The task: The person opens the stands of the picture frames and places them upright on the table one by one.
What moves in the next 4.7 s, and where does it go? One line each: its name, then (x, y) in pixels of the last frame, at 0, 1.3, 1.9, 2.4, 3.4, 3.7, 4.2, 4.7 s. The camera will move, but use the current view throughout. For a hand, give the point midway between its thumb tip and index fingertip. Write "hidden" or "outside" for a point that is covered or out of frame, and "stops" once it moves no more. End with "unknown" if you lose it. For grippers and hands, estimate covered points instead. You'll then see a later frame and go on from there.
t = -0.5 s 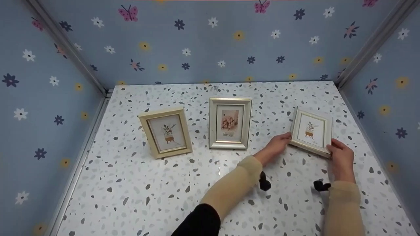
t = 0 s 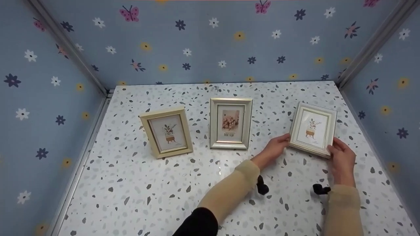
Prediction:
white picture frame with plant print: (313, 130) (318, 126) (319, 127) (319, 127) (322, 136) (324, 139) (324, 145) (323, 146)
right hand: (325, 138) (323, 139) (322, 140) (323, 139) (324, 142) (325, 145) (323, 149) (322, 150)

